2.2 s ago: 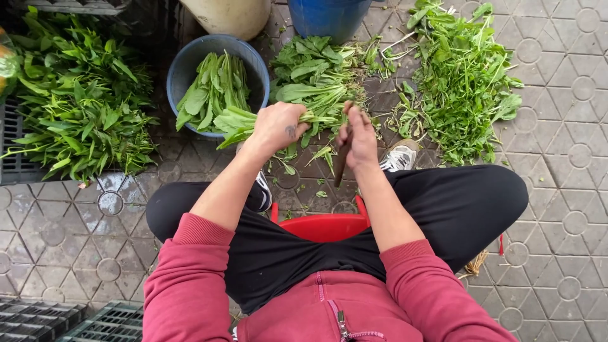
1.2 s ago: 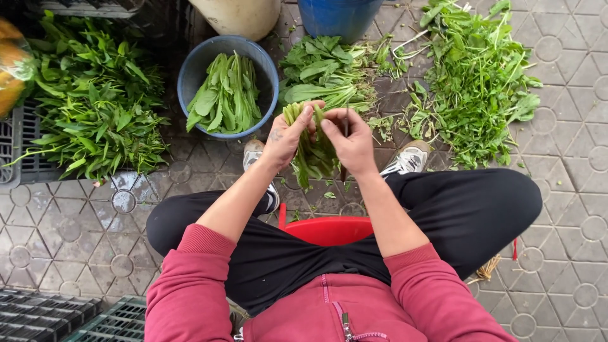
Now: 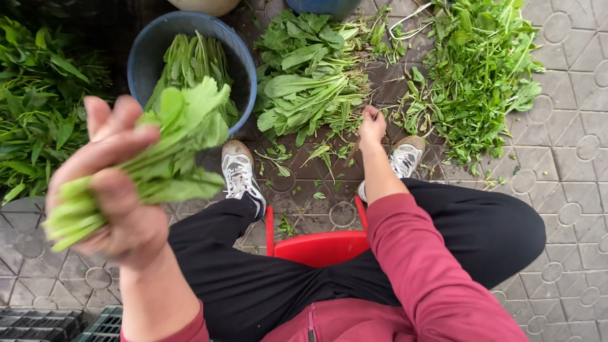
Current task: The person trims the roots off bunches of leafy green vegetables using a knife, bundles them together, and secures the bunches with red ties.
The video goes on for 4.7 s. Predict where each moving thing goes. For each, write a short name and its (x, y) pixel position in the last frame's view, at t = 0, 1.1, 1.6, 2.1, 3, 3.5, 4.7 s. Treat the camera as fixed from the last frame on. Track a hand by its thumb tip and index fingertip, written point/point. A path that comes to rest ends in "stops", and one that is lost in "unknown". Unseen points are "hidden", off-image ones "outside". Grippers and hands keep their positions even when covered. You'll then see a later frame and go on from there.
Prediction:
knife with dark blade: (354, 149) (418, 140) (398, 155) (378, 176) (360, 166) (354, 170) (356, 139)
thick bunch of leafy greens: (152, 161) (251, 145) (321, 161) (305, 167) (311, 166) (314, 179) (224, 159)
left hand: (110, 180)/(134, 139) (310, 133)/(303, 125) (349, 149)/(349, 139) (330, 151)/(332, 148) (339, 151)/(338, 142) (328, 144)/(332, 130) (176, 142)/(195, 136)
right hand: (367, 113)/(367, 107) (384, 114)/(396, 112) (392, 115)/(399, 113) (379, 136)/(367, 120) (349, 134)/(349, 125) (328, 155)/(326, 152) (364, 101)/(365, 100)

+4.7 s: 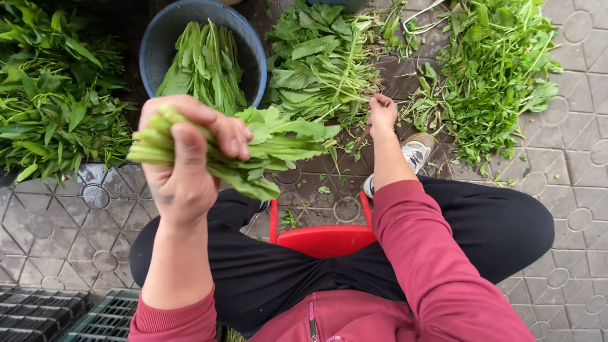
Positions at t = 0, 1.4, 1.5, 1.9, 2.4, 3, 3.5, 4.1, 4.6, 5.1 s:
knife with dark blade: (364, 136) (405, 172) (395, 177) (382, 182) (366, 170) (352, 166) (372, 166) (363, 128) (286, 51) hidden
thick bunch of leafy greens: (233, 147) (328, 159) (319, 164) (320, 174) (328, 156) (316, 163) (315, 180) (319, 150) (184, 109) (203, 72)
left hand: (186, 127)/(204, 122) (356, 137)/(357, 130) (352, 142)/(351, 140) (354, 157)/(349, 159) (350, 122)/(351, 116) (326, 124)/(329, 119) (336, 158)/(340, 139) (351, 171)/(310, 98) (207, 106)/(187, 69) (204, 59)/(187, 45)
right hand: (374, 98)/(375, 97) (447, 131)/(398, 113) (406, 136)/(383, 116) (381, 133)/(369, 127) (349, 144)/(361, 125) (327, 155)/(331, 146) (355, 134)/(357, 125) (311, 118)/(318, 114) outside (305, 146)/(318, 125)

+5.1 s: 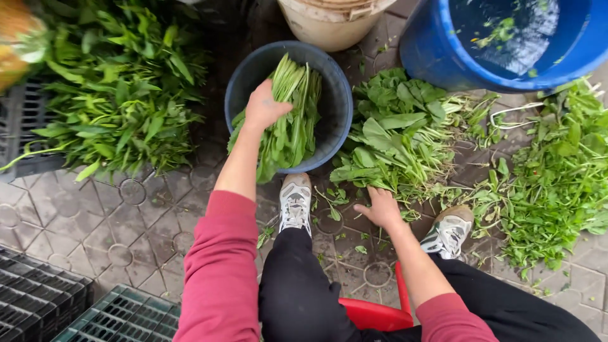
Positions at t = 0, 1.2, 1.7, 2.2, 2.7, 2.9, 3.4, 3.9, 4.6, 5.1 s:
knife with dark blade: hidden hidden hidden hidden hidden (383, 211) (391, 199) (398, 186) (514, 263) (437, 264)
stack of trimmed leafy greens: (302, 109) (287, 116) (297, 122) stops
small bunch of leafy greens: hidden hidden hidden hidden hidden hidden hidden hidden (428, 245) (412, 236)
left hand: (287, 106)/(273, 85) (279, 87)/(269, 69) (301, 100)/(279, 89) (295, 101)/(267, 95) (295, 110)/(273, 92) (285, 157)/(260, 130) outside/(319, 318) (375, 284)/(372, 245) (449, 247)/(453, 237) (424, 222)/(428, 210)
right hand: (353, 207)/(369, 187) (309, 92)/(328, 83) (308, 104)/(317, 89) (303, 110)/(319, 95) (328, 135)/(333, 114) (378, 203)/(387, 200) (380, 224)/(386, 213) (389, 193)/(390, 194) (499, 258)/(513, 234) (463, 250)/(428, 242)

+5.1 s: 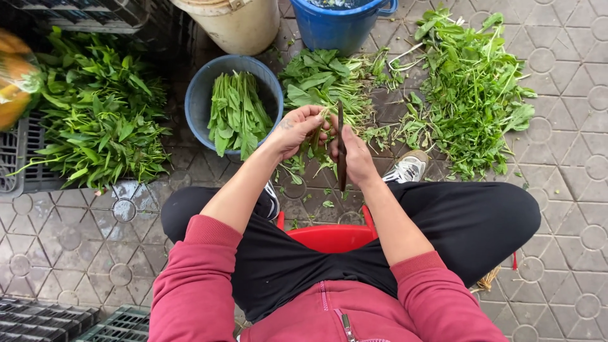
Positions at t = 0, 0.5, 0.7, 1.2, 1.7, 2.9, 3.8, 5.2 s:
knife with dark blade: (341, 144) (359, 160) (378, 142) (365, 135) (371, 131) (353, 131) (400, 99) (386, 158)
small bunch of leafy greens: (318, 131) (340, 129) (340, 133) (332, 131) (337, 126) (165, 80) (322, 122) (328, 145)
left hand: (323, 118)/(327, 113) (347, 126)/(345, 120) (350, 132)/(351, 122) (338, 127)/(338, 124) (342, 125)/(350, 125) (136, 57)/(147, 57) (345, 111)/(340, 88) (350, 115)/(350, 120)
right hand: (350, 122)/(329, 131) (358, 125)/(353, 114) (410, 116)/(391, 105) (342, 126)/(348, 116) (342, 125)/(349, 120) (349, 135)/(352, 140) (387, 75)/(388, 85) (421, 116)/(401, 125)

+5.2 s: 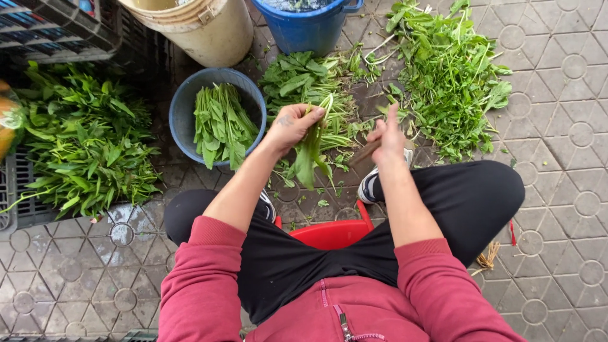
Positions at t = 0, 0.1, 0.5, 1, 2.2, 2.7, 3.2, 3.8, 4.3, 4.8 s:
knife with dark blade: (369, 150) (350, 161) (332, 148) (308, 131) (364, 123) (359, 95) (369, 92) (335, 143) (350, 142) (338, 130)
small bunch of leafy greens: (310, 144) (313, 142) (312, 121) (299, 129) (228, 110) (269, 106) (299, 114) (282, 107) (291, 140) (310, 129)
left hand: (327, 112)/(327, 118) (324, 108)/(327, 111) (296, 101)/(307, 99) (293, 104)/(303, 95) (233, 79)/(227, 68) (284, 91)/(280, 89) (321, 96)/(323, 81) (294, 68)/(291, 70) (315, 120)/(310, 126) (327, 124)/(322, 126)
right hand: (396, 105)/(380, 117) (356, 113)/(352, 114) (318, 124)/(324, 109) (306, 130)/(301, 115) (348, 122)/(351, 122) (333, 85)/(336, 78) (349, 73)/(352, 52) (312, 150)/(332, 142) (341, 99)/(334, 84) (328, 105)/(326, 106)

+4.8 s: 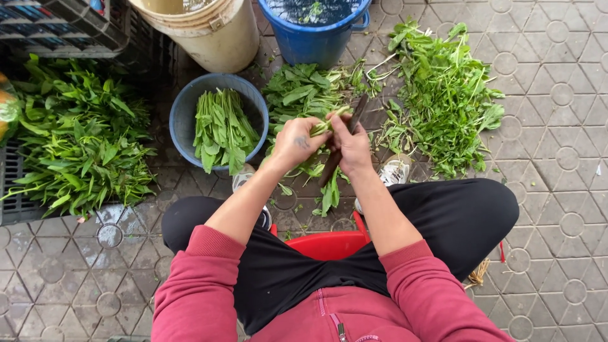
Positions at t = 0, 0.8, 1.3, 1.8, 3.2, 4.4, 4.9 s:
knife with dark blade: (342, 141) (334, 119) (354, 118) (342, 185) (351, 157) (347, 163) (327, 156)
small bunch of leafy greens: (313, 138) (310, 144) (276, 112) (260, 120) (295, 156) (316, 159) (297, 154)
left hand: (331, 134)/(326, 135) (310, 112)/(317, 106) (280, 89)/(287, 92) (264, 84)/(267, 92) (322, 144)/(317, 146) (331, 130)/(328, 130) (301, 128)/(293, 117)
right hand: (333, 115)/(331, 117) (310, 117)/(311, 113) (344, 92)/(342, 90) (330, 161)/(334, 162) (348, 143)/(343, 128) (330, 141)/(338, 131) (305, 151)/(307, 139)

